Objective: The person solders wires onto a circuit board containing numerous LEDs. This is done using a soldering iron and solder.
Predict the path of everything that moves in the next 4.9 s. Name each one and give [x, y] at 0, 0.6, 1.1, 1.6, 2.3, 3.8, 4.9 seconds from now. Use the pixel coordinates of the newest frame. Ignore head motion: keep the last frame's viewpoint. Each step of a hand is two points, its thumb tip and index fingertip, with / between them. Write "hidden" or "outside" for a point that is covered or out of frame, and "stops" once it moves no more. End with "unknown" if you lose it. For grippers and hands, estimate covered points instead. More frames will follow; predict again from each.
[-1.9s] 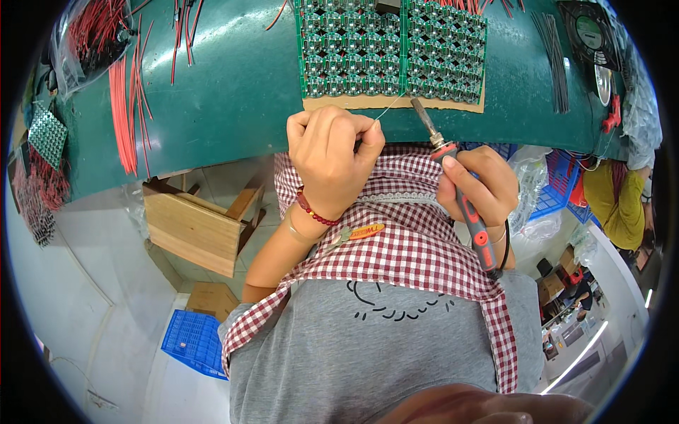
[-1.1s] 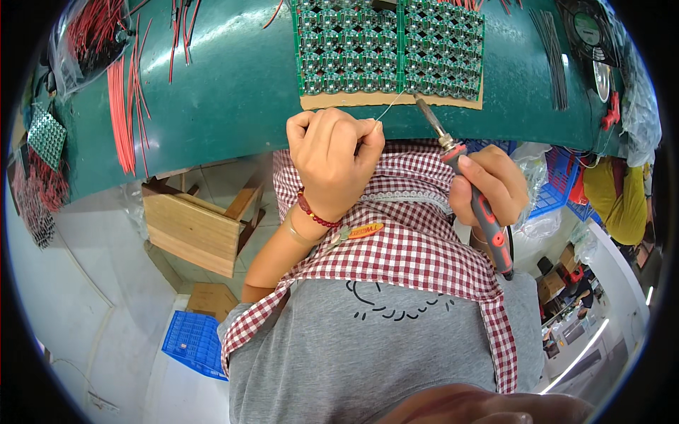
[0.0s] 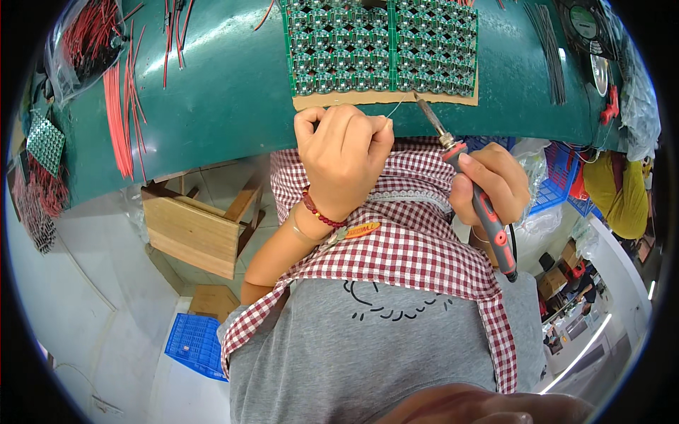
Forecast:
grey and red soldering iron: [475, 188] [473, 185] [472, 184] [473, 188] [480, 169] [496, 166] [490, 150]
thin silver solder wire: [395, 109] [397, 105] [397, 103] [400, 102] [405, 85] [410, 78] [407, 61]
left hand: [380, 119]/[378, 127] [382, 115]/[380, 123] [384, 111]/[380, 121] [385, 109]/[382, 117] [391, 95]/[382, 100] [392, 83]/[389, 87] [394, 71]/[391, 67]
right hand: [456, 171]/[462, 153] [454, 168]/[460, 153] [453, 166]/[460, 149] [456, 170]/[464, 155] [458, 147]/[464, 128] [470, 140]/[477, 123] [464, 127]/[471, 108]

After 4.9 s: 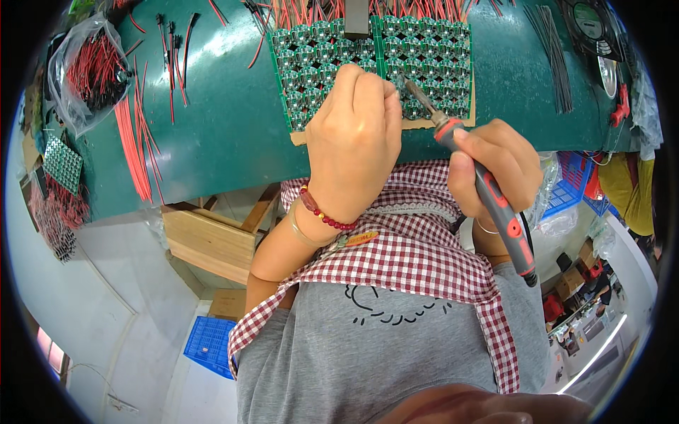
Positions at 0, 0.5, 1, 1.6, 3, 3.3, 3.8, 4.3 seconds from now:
grey and red soldering iron: [482, 176] [482, 174] [490, 181] [497, 153] [477, 163] [484, 162] [474, 164] [499, 150]
thin silver solder wire: [400, 85] [404, 83] [400, 81] [438, 141] [376, 82] [374, 81] [380, 84] [378, 58]
left hand: [388, 95]/[383, 93] [386, 86]/[384, 89] [381, 88]/[377, 93] [402, 141]/[389, 148] [357, 99]/[346, 114] [360, 94]/[347, 111] [366, 97]/[352, 112] [363, 78]/[350, 94]
right hand: [457, 152]/[462, 134] [456, 151]/[462, 133] [473, 162]/[482, 139] [457, 140]/[472, 131] [449, 132]/[456, 117] [457, 133]/[466, 119] [448, 133]/[457, 120] [473, 116]/[481, 102]

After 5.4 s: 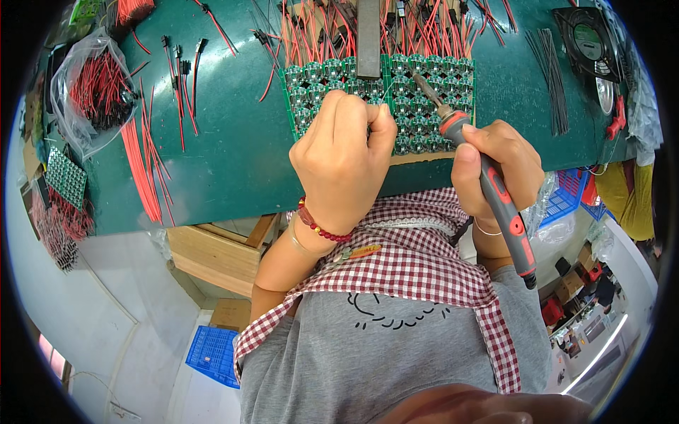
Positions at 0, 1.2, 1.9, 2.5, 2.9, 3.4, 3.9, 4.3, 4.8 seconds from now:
grey and red soldering iron: [487, 173] [477, 181] [470, 177] [487, 203] [474, 193] [464, 195] [474, 214] [481, 199] [499, 189]
thin silver solder wire: [388, 92] [392, 95] [399, 87] [399, 124] [403, 119] [408, 117] [407, 141] stops
left hand: [375, 111]/[364, 124] [384, 106]/[371, 121] [390, 100]/[378, 110] [382, 127]/[382, 126] [388, 127]/[387, 129] [392, 125]/[389, 127] [390, 144]/[385, 151] stops
right hand: [461, 141]/[469, 129] [453, 152]/[462, 142] [448, 148]/[454, 139] [467, 177]/[476, 165] [454, 169]/[459, 158] [448, 171]/[450, 160] [461, 194]/[465, 186] [459, 169]/[466, 158] [472, 158]/[481, 148]

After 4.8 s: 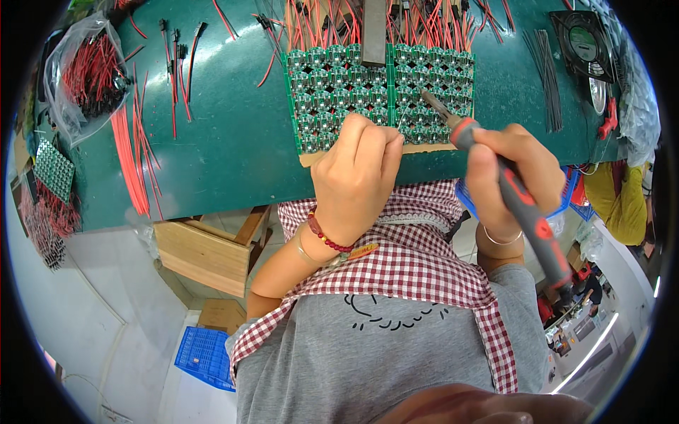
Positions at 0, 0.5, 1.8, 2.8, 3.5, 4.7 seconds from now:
grey and red soldering iron: [503, 177] [566, 185] [490, 197] [503, 192] [491, 179] [484, 175]
thin silver solder wire: [406, 128] hidden [406, 114] [404, 104] stops
left hand: [392, 136]/[387, 140] [380, 137]/[372, 142] [386, 129]/[385, 133] [390, 115]/[388, 117] [391, 109]/[388, 113] [392, 108]/[390, 113]
right hand: [476, 147]/[485, 136] [580, 173]/[582, 168] [466, 172]/[474, 160] [476, 164]/[484, 149] [465, 153]/[474, 138] [459, 150]/[467, 136]

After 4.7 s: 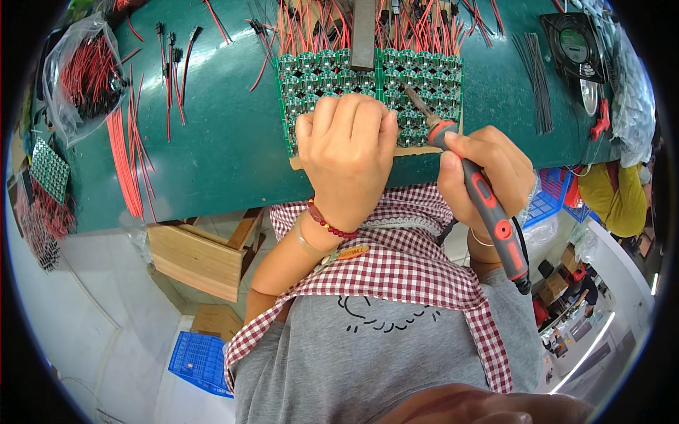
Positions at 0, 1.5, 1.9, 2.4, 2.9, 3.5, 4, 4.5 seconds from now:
grey and red soldering iron: [472, 177] [464, 200] [460, 198] [476, 216] [462, 214] [453, 213] [470, 222] [455, 214]
thin silver solder wire: [397, 106] [396, 123] [397, 121] [397, 128] [398, 136] [400, 131] [385, 144] [395, 136]
left hand: [382, 112]/[379, 118] [382, 134]/[379, 136] [383, 131]/[381, 131] [384, 143]/[380, 147] [388, 146]/[381, 150] [391, 140]/[384, 141] [378, 154]/[375, 151] [381, 142]/[378, 143]
right hand: [447, 153]/[455, 139] [440, 182]/[446, 169] [437, 181]/[443, 169] [455, 202]/[466, 192] [442, 199]/[446, 189] [433, 195]/[438, 184] [452, 208]/[461, 196] [439, 194]/[439, 187]

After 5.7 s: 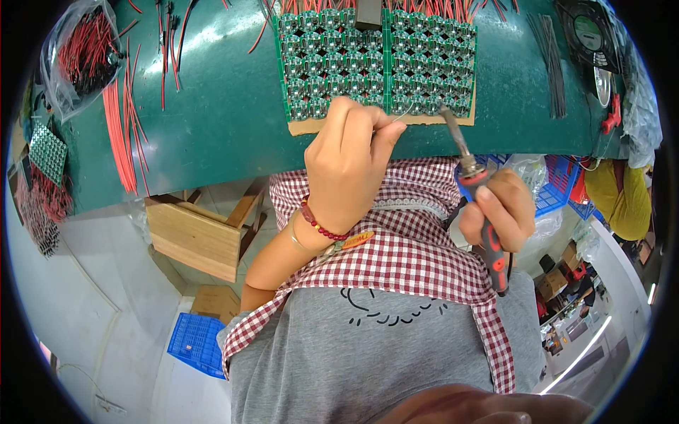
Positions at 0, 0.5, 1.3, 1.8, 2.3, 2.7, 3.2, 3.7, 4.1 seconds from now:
grey and red soldering iron: [485, 209] [470, 206] [482, 217] [464, 204] [486, 217] [485, 209] [478, 204] [478, 203] [494, 207]
thin silver solder wire: [404, 112] [399, 124] [391, 123] [403, 116] [398, 126] [409, 124] [412, 116] [414, 115] [409, 111]
left hand: [389, 121]/[378, 121] [386, 131]/[381, 131] [386, 132]/[379, 133] [391, 127]/[387, 127] [389, 132]/[383, 131] [397, 133]/[392, 137] [401, 130]/[392, 133] [405, 126]/[403, 127] [399, 122]/[396, 116]
right hand: [465, 198]/[476, 186] [451, 189]/[456, 181] [465, 209]/[475, 200] [447, 184]/[447, 177] [468, 206]/[478, 195] [468, 195]/[476, 181] [459, 186]/[466, 172] [462, 186]/[468, 172] [474, 192]/[485, 176]

